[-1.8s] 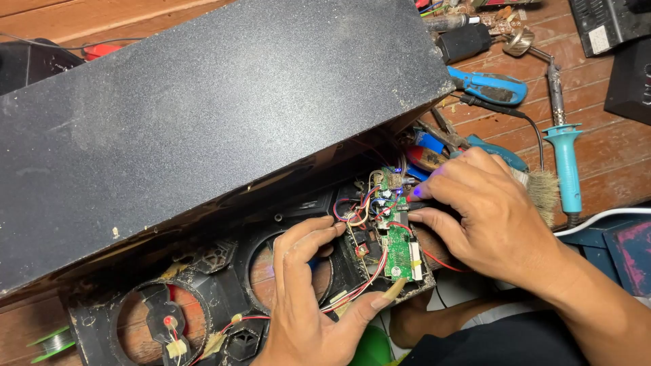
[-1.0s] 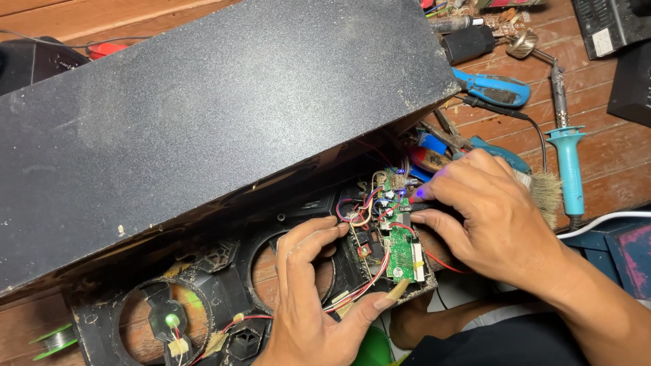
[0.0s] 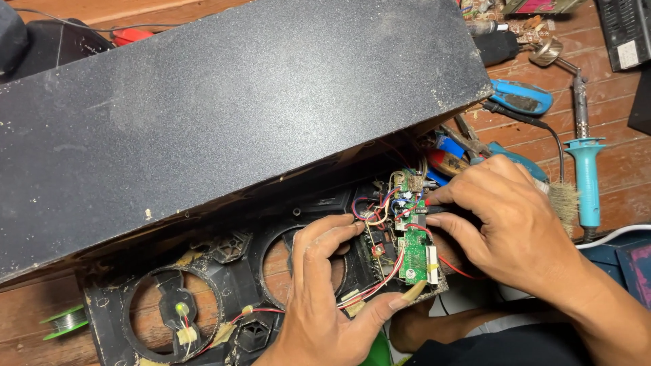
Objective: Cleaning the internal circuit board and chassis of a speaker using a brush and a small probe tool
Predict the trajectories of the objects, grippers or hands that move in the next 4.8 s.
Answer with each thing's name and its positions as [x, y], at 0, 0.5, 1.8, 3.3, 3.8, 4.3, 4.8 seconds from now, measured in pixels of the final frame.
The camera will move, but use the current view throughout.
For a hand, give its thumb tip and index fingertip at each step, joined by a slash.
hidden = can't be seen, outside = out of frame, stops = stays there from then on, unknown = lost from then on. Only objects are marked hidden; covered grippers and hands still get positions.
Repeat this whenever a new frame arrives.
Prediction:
green circuit board: [413, 234] [414, 234] [412, 233] [401, 232] stops
left hand: [400, 300]/[355, 227] [402, 302]/[356, 226] [400, 299]/[352, 226] [385, 292]/[339, 229] [384, 294]/[339, 229] [384, 294]/[341, 231] [393, 291]/[344, 228]

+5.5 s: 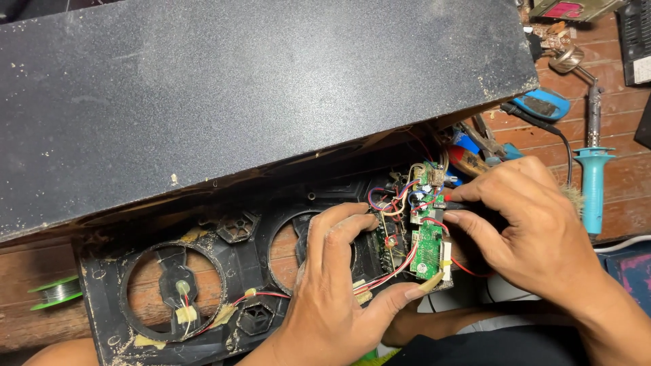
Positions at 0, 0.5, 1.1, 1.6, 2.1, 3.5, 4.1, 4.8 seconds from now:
green circuit board: [428, 226] [428, 227] [427, 227] [434, 225] [442, 225] stops
black audio cable with plug: [456, 205] [456, 206] [458, 207] [467, 210] stops
right hand: [448, 215]/[453, 200] [449, 216]/[455, 201] [450, 216]/[458, 200] [459, 218]/[461, 201] [462, 220]/[465, 200] [460, 218]/[463, 198] stops

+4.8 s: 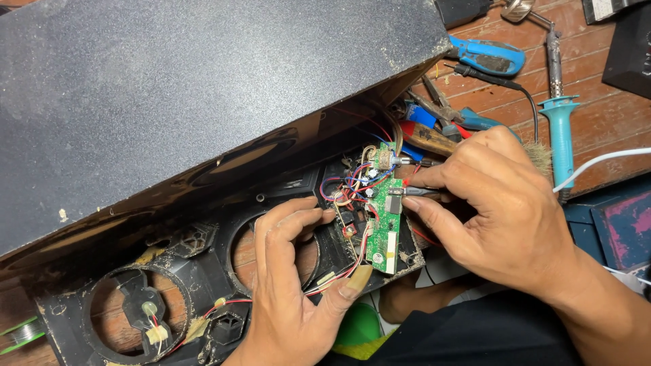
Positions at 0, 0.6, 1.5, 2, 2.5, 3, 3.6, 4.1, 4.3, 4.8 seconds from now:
black audio cable with plug: [417, 191] [416, 188] [407, 180] stops
left hand: [360, 272]/[322, 214] [358, 271]/[321, 216] [309, 278]/[312, 216] [279, 314]/[305, 218] [277, 317]/[306, 221] [338, 274]/[312, 222] [377, 285]/[334, 232] [377, 282]/[340, 229] [378, 283]/[344, 232] [379, 284]/[340, 228]
right hand: [406, 197]/[408, 180] [406, 191]/[411, 180] [402, 182]/[401, 170] [397, 182]/[400, 171] [397, 183]/[402, 173] [404, 184]/[406, 172] stops

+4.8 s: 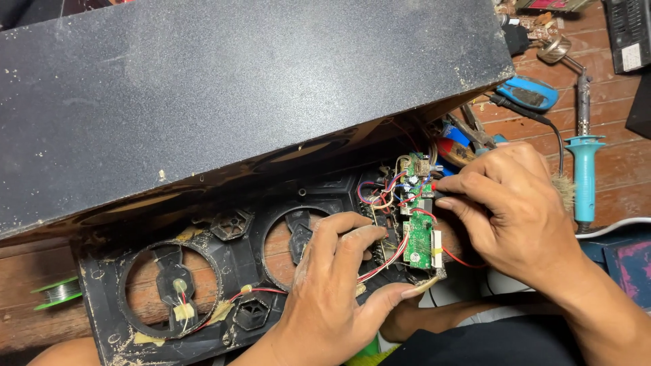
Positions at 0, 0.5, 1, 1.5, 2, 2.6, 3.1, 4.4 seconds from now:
black audio cable with plug: [445, 195] [447, 195] [453, 209] [449, 207] [448, 204] [447, 204] [450, 204] [451, 213]
left hand: [413, 288]/[380, 231] [412, 289]/[389, 238] [415, 289]/[389, 231] stops
right hand: [438, 197]/[441, 188] [445, 197]/[442, 190] [440, 217]/[453, 202] [449, 275]/[454, 210] [437, 247]/[451, 208] [439, 244]/[450, 205] [442, 235]/[458, 203] [435, 223]/[446, 206]

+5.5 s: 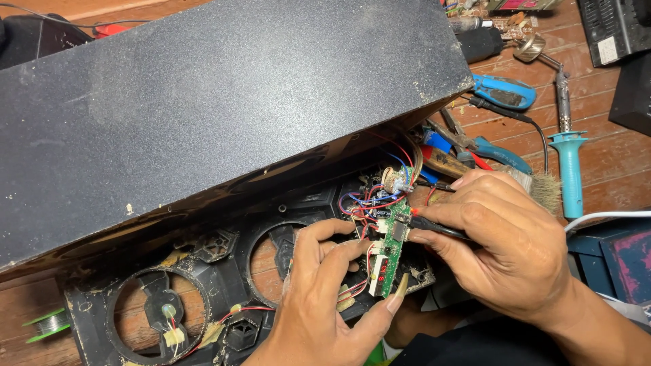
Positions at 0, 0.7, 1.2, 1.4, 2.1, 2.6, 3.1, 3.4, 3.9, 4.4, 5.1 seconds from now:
black audio cable with plug: [425, 224] [427, 224] [433, 215] [429, 208] [420, 208] [421, 213] [430, 219] [437, 206] [476, 167] [457, 199] [457, 199]
left hand: [399, 295]/[370, 244] [401, 295]/[373, 243] [407, 304]/[379, 242] [406, 304]/[382, 245] [401, 297]/[376, 248] [403, 295]/[369, 231] [401, 296]/[377, 236] [401, 293]/[377, 238] [396, 292]/[379, 242] [393, 297]/[374, 246] [328, 313]/[338, 305]
right hand: [411, 234]/[419, 217] [413, 232]/[423, 220] [423, 222]/[423, 206] [423, 213]/[417, 199] [416, 215]/[415, 200] [411, 215]/[413, 207] [417, 221]/[420, 214] [431, 208]/[425, 207] [470, 173]/[473, 153] [414, 272]/[406, 209] [382, 281]/[387, 223]

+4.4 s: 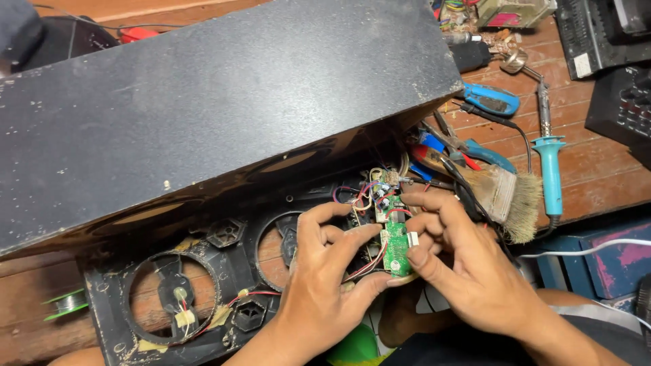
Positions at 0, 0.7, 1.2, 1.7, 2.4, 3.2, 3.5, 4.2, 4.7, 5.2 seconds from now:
green circuit board: [394, 229] [395, 215] [397, 214] [405, 213] [308, 220] [313, 211] [313, 210] [315, 209] [319, 213] [321, 217]
wooden paintbrush with red tip: [484, 187] [484, 187] [484, 187] [484, 187] [484, 187] [457, 171] [512, 178] [500, 209] [440, 223] [439, 200]
black plastic speaker front panel: [242, 271] [240, 270] [238, 270] [229, 274] [236, 272] stops
left hand: [391, 275]/[375, 228] [334, 286]/[344, 277] [304, 287]/[305, 276] [303, 291]/[301, 282] [291, 291]/[313, 282] [319, 280]/[337, 245] [325, 312]/[340, 242] [356, 315]/[350, 247] [355, 313]/[348, 249] [349, 311]/[348, 252]
right hand: [411, 251]/[403, 198] [382, 260]/[386, 208] [385, 265]/[394, 213] [394, 266]/[410, 210] [333, 294]/[306, 261] [445, 182]/[453, 161] [498, 166]/[503, 149] [518, 199]/[509, 187] [421, 222]/[447, 201] [416, 202]/[437, 197]

